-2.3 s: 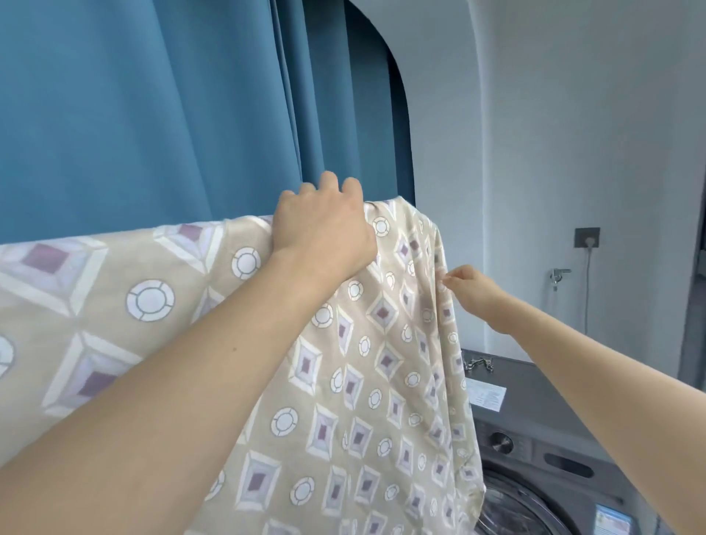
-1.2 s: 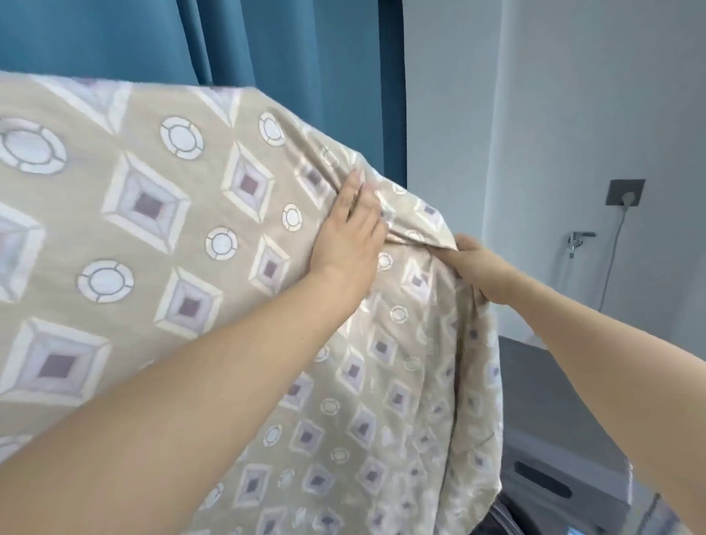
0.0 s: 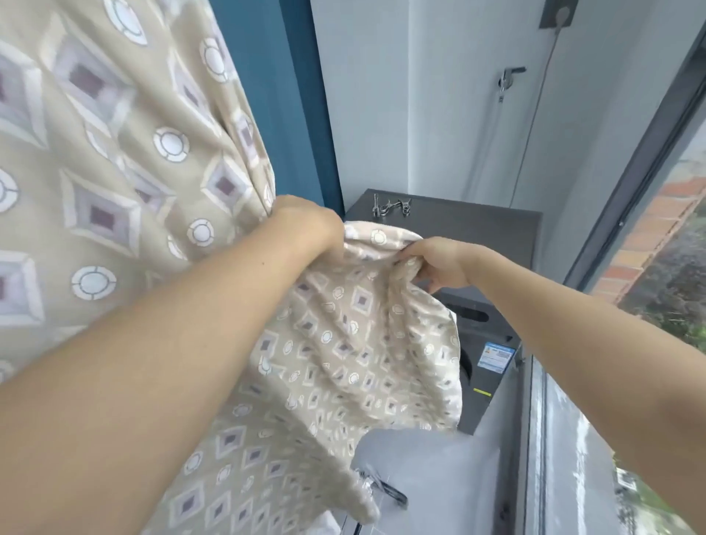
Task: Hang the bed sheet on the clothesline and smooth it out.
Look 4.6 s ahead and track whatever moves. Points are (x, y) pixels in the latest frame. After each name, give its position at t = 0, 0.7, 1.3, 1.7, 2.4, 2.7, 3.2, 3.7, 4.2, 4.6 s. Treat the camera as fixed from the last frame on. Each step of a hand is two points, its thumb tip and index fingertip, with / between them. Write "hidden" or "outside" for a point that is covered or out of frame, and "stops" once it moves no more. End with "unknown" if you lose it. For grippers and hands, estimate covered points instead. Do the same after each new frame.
beige patterned bed sheet: (276, 342) (157, 278) (150, 288) (287, 247) (333, 227) (271, 192) (220, 193) (193, 183) (209, 208) (188, 190)
left hand: (333, 246)/(323, 246) (331, 277)/(337, 289) (281, 310)/(311, 299) (303, 107)/(303, 77) (424, 35)/outside (535, 245)/(459, 191) (391, 226)/(383, 178) (485, 229)/(441, 210) (447, 287)/(432, 314) (359, 246)/(391, 219)
right hand: (398, 261)/(391, 266) (362, 311)/(348, 348) (376, 271)/(376, 284) (540, 39)/(507, 49) outside/(571, 26) outside/(594, 28) (559, 10)/(522, 81) outside/(548, 10) (578, 86)/(543, 99) outside

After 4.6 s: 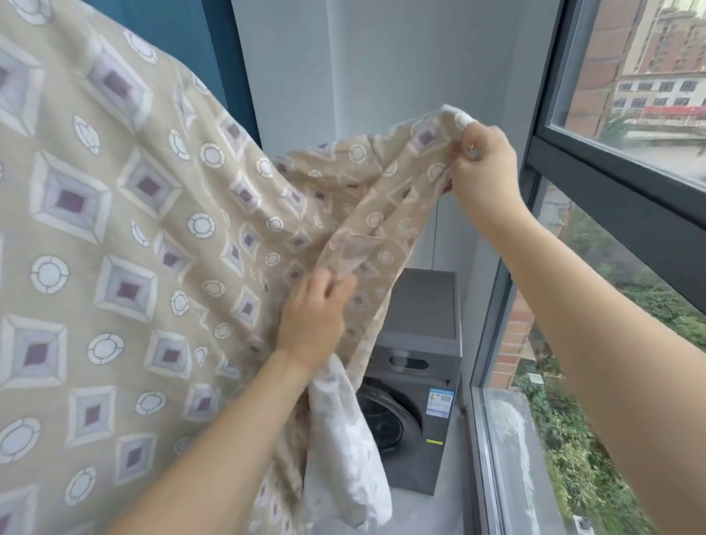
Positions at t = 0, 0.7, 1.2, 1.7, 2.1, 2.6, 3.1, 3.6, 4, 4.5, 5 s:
beige patterned bed sheet: (182, 270) (197, 263) (215, 272) (225, 292) (215, 284) (42, 238) outside outside outside outside (108, 288)
left hand: (319, 307)/(343, 283) (310, 390)/(305, 379) (408, 330)/(376, 302) (352, 380)/(343, 374) (321, 321)/(310, 284) (196, 183)/(183, 118) (158, 178)/(105, 171) (167, 227)/(164, 229) (110, 290)/(115, 295) (133, 216)/(129, 217) (100, 31)/(119, 40)
right hand: (464, 148)/(444, 142) (456, 172)/(436, 136) (433, 155)/(414, 152) (454, 199)/(428, 202) (451, 230)/(436, 232) (288, 205)/(290, 214) (201, 152)/(217, 168) (160, 107)/(192, 142) (126, 193)/(165, 203) (244, 140)/(228, 163) (253, 164)/(269, 165)

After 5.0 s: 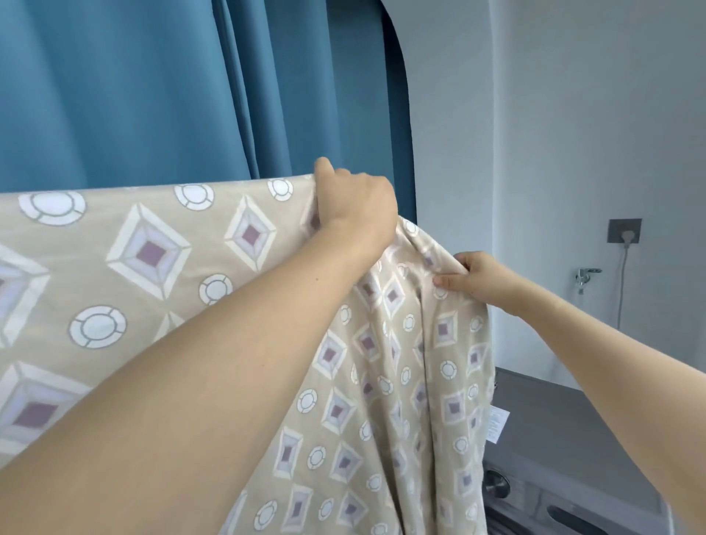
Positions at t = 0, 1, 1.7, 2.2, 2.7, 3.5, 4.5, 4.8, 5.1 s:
beige patterned bed sheet: (320, 370) (337, 346) (418, 380) (437, 369) (394, 365) (270, 354) (58, 433) (202, 420) (295, 393)
left hand: (361, 211)/(370, 216) (449, 391)/(449, 394) (464, 277)/(471, 257) (480, 255)/(502, 260) (440, 287)/(433, 282) (289, 176)/(297, 178) (15, 176)/outside (227, 178)/(220, 139) (359, 221)/(358, 195)
right hand: (430, 282)/(442, 282) (555, 467)/(568, 468) (608, 296)/(598, 294) (588, 276)/(566, 295) (559, 304)/(563, 305) (391, 215)/(389, 227) (284, 127)/(291, 171) (388, 230)/(376, 226) (412, 313)/(428, 265)

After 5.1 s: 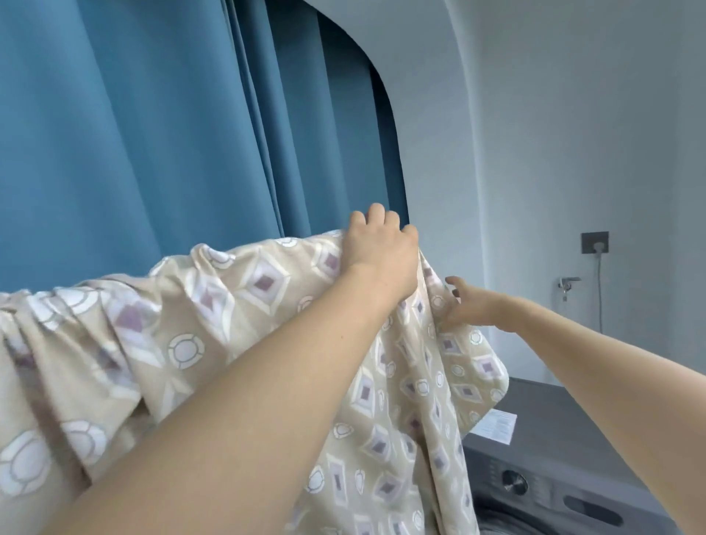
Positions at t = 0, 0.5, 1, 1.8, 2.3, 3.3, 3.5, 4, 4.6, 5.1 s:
beige patterned bed sheet: (353, 403) (361, 353) (325, 348) (347, 356) (353, 361) (269, 422) (217, 452) outside outside outside
left hand: (403, 257)/(399, 236) (370, 213)/(375, 207) (303, 193)/(302, 208) (374, 243)/(375, 244) (380, 228)/(376, 239) (279, 232)/(265, 250) (190, 246)/(165, 274) (133, 300)/(142, 284) outside outside
right hand: (440, 328)/(446, 286) (450, 233)/(455, 252) (388, 206)/(409, 228) (399, 261)/(397, 273) (405, 265)/(396, 276) (334, 206)/(352, 243) (329, 208)/(349, 246) (293, 209)/(291, 242) (31, 257)/(124, 309) (72, 250)/(147, 307)

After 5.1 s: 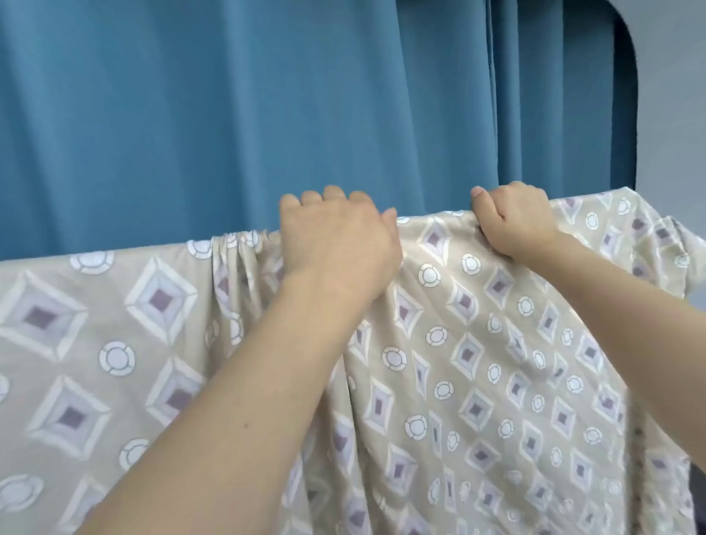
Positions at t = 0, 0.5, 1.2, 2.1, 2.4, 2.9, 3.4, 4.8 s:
beige patterned bed sheet: (381, 370) (359, 379) (233, 391) (208, 406) (146, 419) (56, 466) (9, 489) outside
left hand: (380, 207)/(346, 218) (308, 233)/(278, 253) (225, 222)/(207, 255) (137, 226)/(127, 275) (96, 204)/(95, 235) outside outside outside
right hand: (477, 188)/(502, 223) (454, 185)/(478, 221) (293, 201)/(330, 241) (295, 201)/(328, 242) (224, 196)/(263, 240) (124, 214)/(189, 264) (40, 231)/(122, 275) outside

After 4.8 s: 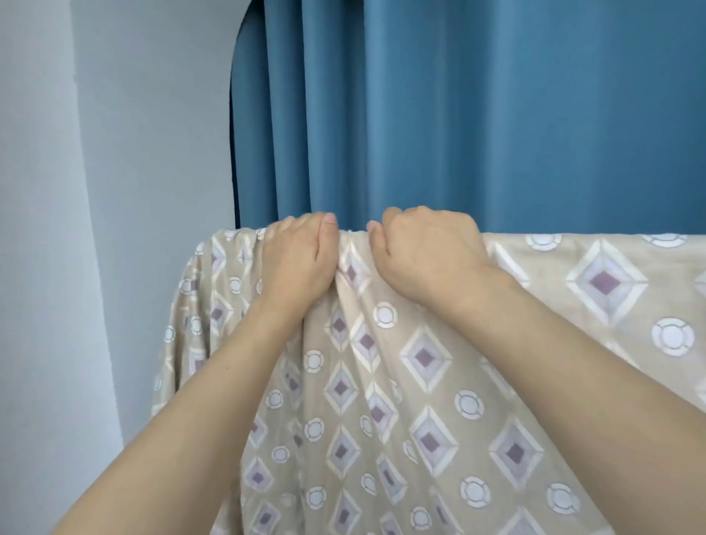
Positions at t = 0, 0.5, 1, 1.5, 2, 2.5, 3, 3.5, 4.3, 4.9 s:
beige patterned bed sheet: (408, 386) (332, 363) (290, 361) (297, 368) (304, 364) (305, 370) (284, 403) (238, 461) (212, 479) (245, 478)
left hand: (324, 215)/(323, 246) (259, 214)/(257, 241) (189, 231)/(195, 264) (173, 347)/(173, 352) (193, 254)/(216, 266) (180, 304)/(186, 327) (135, 403)/(143, 415) (50, 526)/outside outside outside
right hand: (375, 212)/(397, 237) (271, 223)/(298, 232) (221, 219)/(251, 241) (237, 220)/(266, 234) (232, 227)/(268, 244) (217, 239)/(259, 237) (144, 347)/(154, 298) (133, 382)/(133, 367) (133, 385)/(135, 372) (116, 402)/(113, 372)

